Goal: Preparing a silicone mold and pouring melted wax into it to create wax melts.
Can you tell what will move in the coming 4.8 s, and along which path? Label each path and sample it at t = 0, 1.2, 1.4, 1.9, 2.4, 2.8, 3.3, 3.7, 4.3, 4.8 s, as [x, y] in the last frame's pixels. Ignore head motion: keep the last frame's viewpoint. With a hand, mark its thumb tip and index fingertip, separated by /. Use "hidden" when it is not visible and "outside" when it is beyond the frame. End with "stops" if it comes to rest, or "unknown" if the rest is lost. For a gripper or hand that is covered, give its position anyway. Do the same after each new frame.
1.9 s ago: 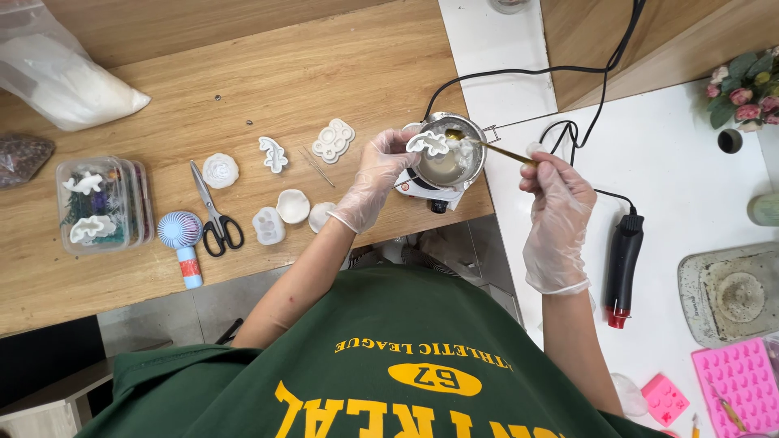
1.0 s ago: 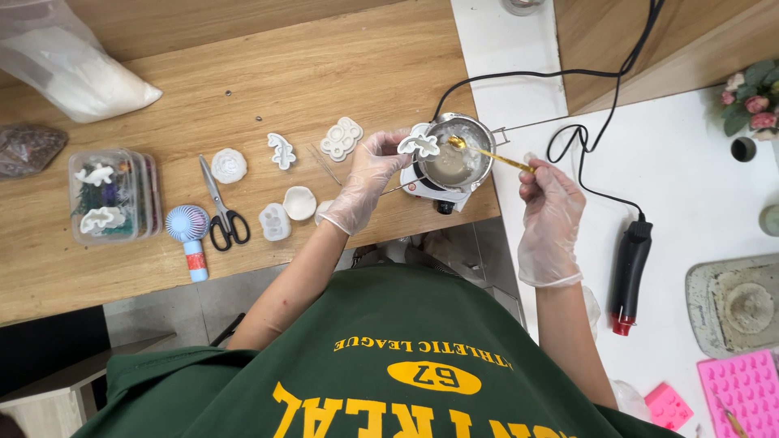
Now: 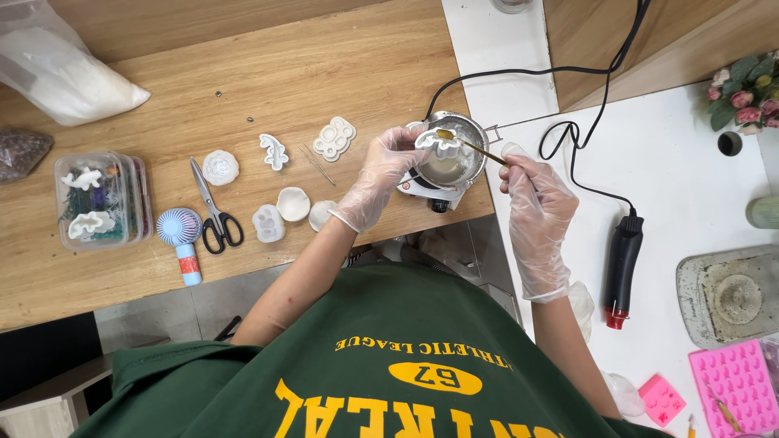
white dinosaur-shaped silicone mold: [438, 141] [436, 138] [435, 138] [434, 141] [424, 144] [410, 145] [421, 143] [429, 141] [415, 139] [417, 139]
long gold spoon: [476, 148] [466, 148] [470, 146] [471, 152] [486, 161] [467, 166] [482, 149] [479, 151] [479, 164] [492, 157]
left hand: [429, 153]/[426, 138] [427, 151]/[421, 138] [427, 151]/[421, 139] [426, 153]/[420, 141] [417, 156]/[412, 142] [403, 158]/[400, 139] [412, 156]/[411, 136] [422, 153]/[419, 136] [408, 150]/[406, 133] [410, 153]/[407, 135]
right hand: [514, 168]/[505, 156] [498, 173]/[491, 158] [504, 174]/[497, 158] [506, 173]/[497, 160] [524, 165]/[516, 158] [500, 166]/[492, 163] [536, 155]/[525, 148] [529, 161]/[518, 156] [512, 164]/[504, 161] [538, 163]/[528, 160]

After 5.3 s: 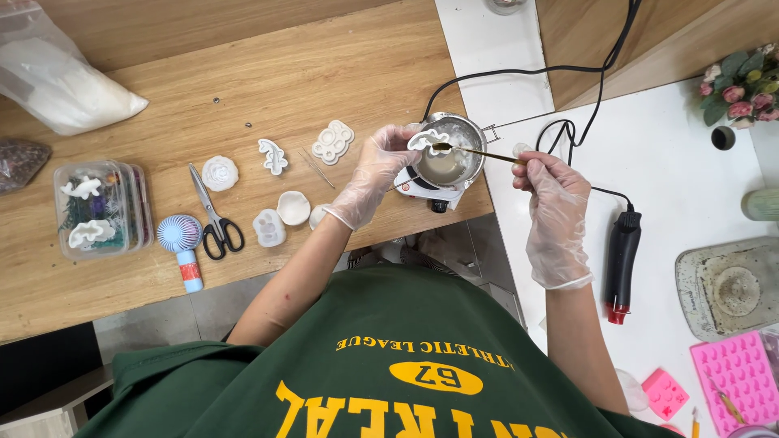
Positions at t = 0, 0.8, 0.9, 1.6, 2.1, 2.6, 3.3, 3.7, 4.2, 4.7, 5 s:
white dinosaur-shaped silicone mold: [428, 141] [419, 145] [418, 145] [425, 144] [430, 143] [385, 135] [339, 146] [372, 149] [445, 188] [637, 294] outside
long gold spoon: [480, 153] [472, 163] [468, 166] [488, 150] [496, 144] [475, 167] [493, 157] [578, 173] outside outside outside
steel melting pot with wire handle: [448, 150] [448, 150] [448, 150] [448, 150] [448, 150] [448, 150] [474, 146] [563, 170] outside outside outside
left hand: [421, 154]/[418, 137] [411, 156]/[409, 139] [409, 156]/[408, 139] [417, 155]/[415, 139] [421, 154]/[418, 139] [376, 150]/[373, 129] [329, 160]/[326, 140] [358, 161]/[359, 142] [427, 195]/[435, 175] [617, 298]/[627, 273] outside
right hand: [532, 159]/[520, 154] [505, 162]/[497, 159] [501, 164]/[492, 162] [539, 157]/[527, 153] [545, 159]/[534, 153] [503, 177]/[522, 165] [428, 184]/[407, 183] [526, 237]/[500, 247] outside/[758, 434] outside outside

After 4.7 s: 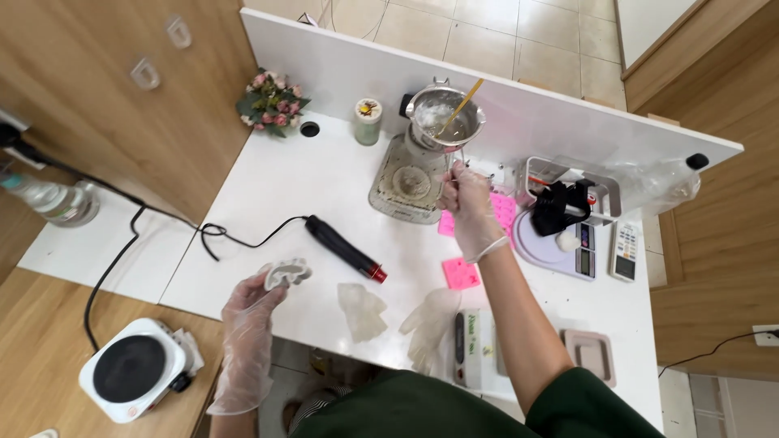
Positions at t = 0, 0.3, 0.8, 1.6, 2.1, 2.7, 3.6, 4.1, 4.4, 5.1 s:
white dinosaur-shaped silicone mold: [287, 274] [356, 207] [389, 142] [393, 142] [401, 141] [410, 143] [415, 142] [412, 142] [409, 145] [415, 141]
long gold spoon: [459, 109] [455, 98] [451, 99] [446, 107] [442, 115] [458, 119] [448, 128] [464, 116] [451, 128] [459, 124]
left hand: [280, 290]/[270, 273] [349, 218]/[342, 203] [382, 152]/[378, 138] [384, 150]/[382, 136] [392, 151]/[390, 135] [401, 151]/[400, 137] [407, 149]/[403, 138] [403, 151]/[400, 140] [400, 153]/[397, 142] [406, 148]/[402, 136]
right hand: [459, 160]/[448, 180] [454, 148]/[444, 166] [446, 138]/[441, 165] [471, 79]/[472, 83] [476, 104]/[467, 104] [501, 111]/[493, 113] [482, 133]/[474, 129] [498, 113]/[488, 113] [486, 120]/[477, 122] [495, 122]/[484, 122]

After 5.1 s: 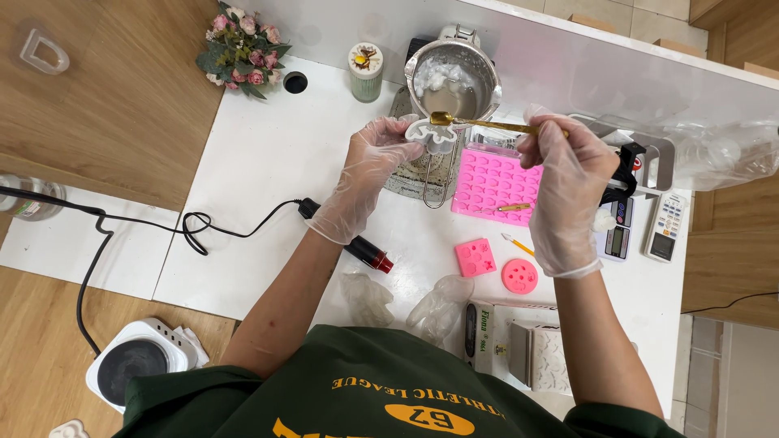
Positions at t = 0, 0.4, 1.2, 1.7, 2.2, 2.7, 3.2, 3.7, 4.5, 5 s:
long gold spoon: [494, 124] [484, 131] [490, 140] [484, 142] [488, 102] [492, 109] [485, 127] [483, 131] [497, 101] [485, 108]
right hand: [547, 122]/[530, 122] [531, 140]/[519, 130] [546, 142]/[534, 133] [545, 145]/[536, 144] [534, 93]/[521, 93] [556, 99]/[546, 101] [546, 115]/[533, 117] [550, 121]/[540, 121] [548, 92]/[536, 93] [530, 96]/[519, 97]

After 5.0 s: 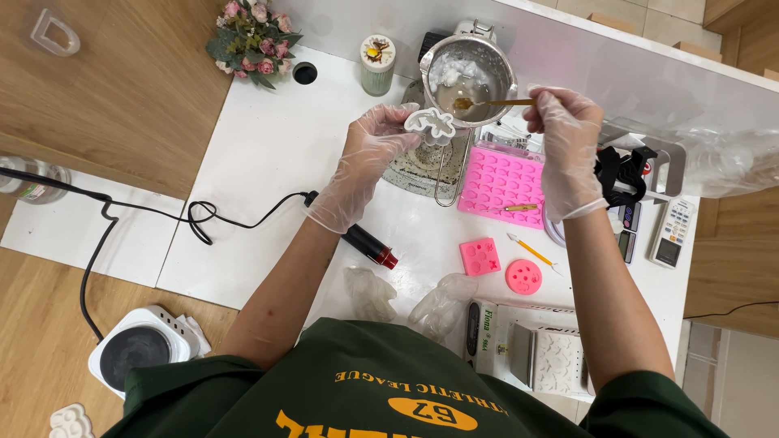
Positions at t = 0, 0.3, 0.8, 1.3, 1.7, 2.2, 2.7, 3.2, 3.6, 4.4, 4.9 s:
long gold spoon: [498, 102] [499, 105] [507, 116] [513, 119] [509, 98] [505, 92] [503, 113] [502, 123] [513, 98] [501, 111] [488, 123]
right hand: [545, 91]/[533, 92] [553, 96]/[542, 97] [565, 108]/[551, 110] [561, 114]/[545, 114] [554, 91]/[543, 90] [565, 89]/[554, 91] [560, 110]/[546, 109] [550, 125]/[537, 121] [566, 99]/[554, 95] [572, 103]/[561, 107] [545, 118]/[532, 116]

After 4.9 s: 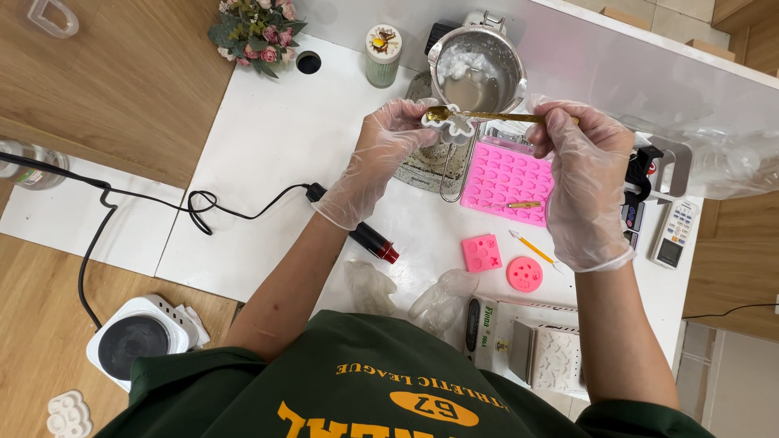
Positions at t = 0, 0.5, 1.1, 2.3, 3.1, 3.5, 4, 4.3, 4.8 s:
long gold spoon: [495, 116] [491, 116] [496, 111] [509, 97] [491, 120] [529, 89] [496, 103] [516, 94] [509, 116]
right hand: [554, 111]/[541, 109] [553, 112]/[542, 111] [557, 104]/[546, 106] [582, 88]/[568, 93] [543, 121]/[530, 114] [584, 86]/[569, 85] [545, 94]/[533, 96] [581, 87]/[571, 91] [578, 104]/[564, 108]

